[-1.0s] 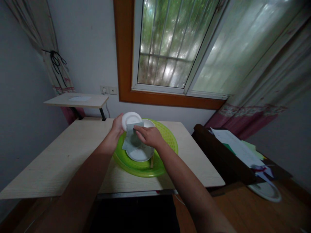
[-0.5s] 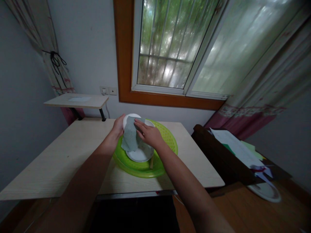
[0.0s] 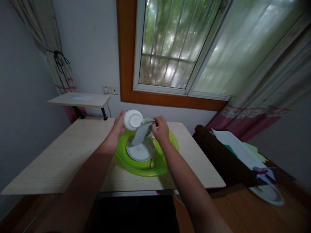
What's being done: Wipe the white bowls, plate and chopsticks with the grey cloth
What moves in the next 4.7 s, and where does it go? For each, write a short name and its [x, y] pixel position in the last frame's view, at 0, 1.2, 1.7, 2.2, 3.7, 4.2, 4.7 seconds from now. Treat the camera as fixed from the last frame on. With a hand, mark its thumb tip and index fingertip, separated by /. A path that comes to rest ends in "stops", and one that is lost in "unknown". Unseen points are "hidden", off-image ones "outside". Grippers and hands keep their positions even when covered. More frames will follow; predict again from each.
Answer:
grey cloth: [142, 132] hidden [154, 147] [155, 142] [154, 148] [154, 155] [155, 154]
white bowl with pink flowers: [133, 120] [146, 122] [147, 126] [147, 127] hidden hidden [141, 129]
white bowl: [149, 122] [149, 122] [149, 122] [147, 135] hidden hidden [141, 137]
left hand: [124, 110]/[129, 113] [147, 131]/[145, 129] [146, 135]/[146, 133] [144, 126]/[144, 126] unknown

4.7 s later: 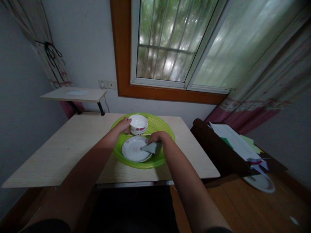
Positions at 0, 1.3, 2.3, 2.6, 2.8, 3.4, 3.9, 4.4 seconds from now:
grey cloth: [152, 148] [169, 141] [152, 130] [153, 127] [152, 124] [147, 127] [147, 126] [157, 126]
white plate: [137, 149] [153, 143] [135, 124] [134, 123] [134, 123] [134, 126] stops
left hand: [134, 120]/[132, 119] [132, 121]/[131, 124] [126, 124]/[129, 122] [124, 123]/[127, 121] stops
right hand: [148, 146]/[152, 146] [164, 134]/[167, 137] [154, 120]/[156, 127] [159, 119]/[157, 123] [156, 123]/[158, 118] [153, 127]/[151, 127] [147, 130]/[147, 130] [162, 120]/[162, 122]

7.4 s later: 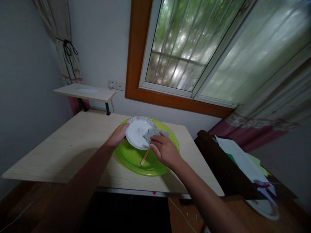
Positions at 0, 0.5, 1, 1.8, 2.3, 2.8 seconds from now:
grey cloth: [153, 134] [137, 142] [136, 128] [146, 138] [134, 137] [140, 124]
right hand: [150, 146]/[148, 144] [140, 149]/[133, 142] [134, 140]/[129, 132] [145, 149]/[145, 138] [134, 150]/[129, 141] [138, 133]/[138, 123]

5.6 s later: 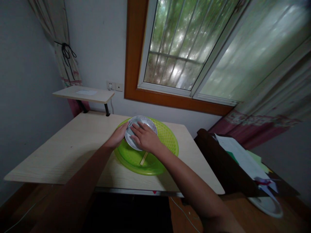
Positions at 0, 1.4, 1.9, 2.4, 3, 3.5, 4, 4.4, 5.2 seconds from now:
grey cloth: [133, 127] [131, 132] [138, 124] [144, 136] [133, 127] [145, 126] [132, 140] [132, 126] [137, 143]
right hand: [132, 137]/[131, 128] [130, 143]/[127, 133] [141, 131]/[140, 123] [150, 143]/[146, 140] [134, 134]/[129, 130] [151, 134]/[146, 131] [137, 148]/[130, 147] [134, 130]/[130, 128] [145, 150]/[138, 149]

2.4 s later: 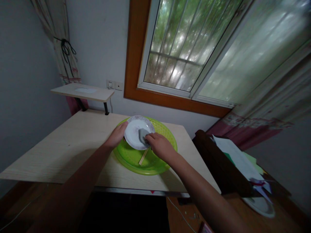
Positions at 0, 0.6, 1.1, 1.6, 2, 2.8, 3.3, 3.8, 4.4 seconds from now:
grey cloth: [143, 135] [132, 126] [145, 126] [132, 139] [132, 125] [136, 142] [129, 131] [146, 125] [130, 133]
right hand: [149, 143]/[145, 140] [133, 134]/[128, 130] [150, 133]/[145, 130] [137, 148]/[129, 146] [134, 130]/[129, 127] [144, 150]/[137, 149] [134, 137]/[127, 132] [150, 134]/[146, 129] [132, 142]/[125, 140]

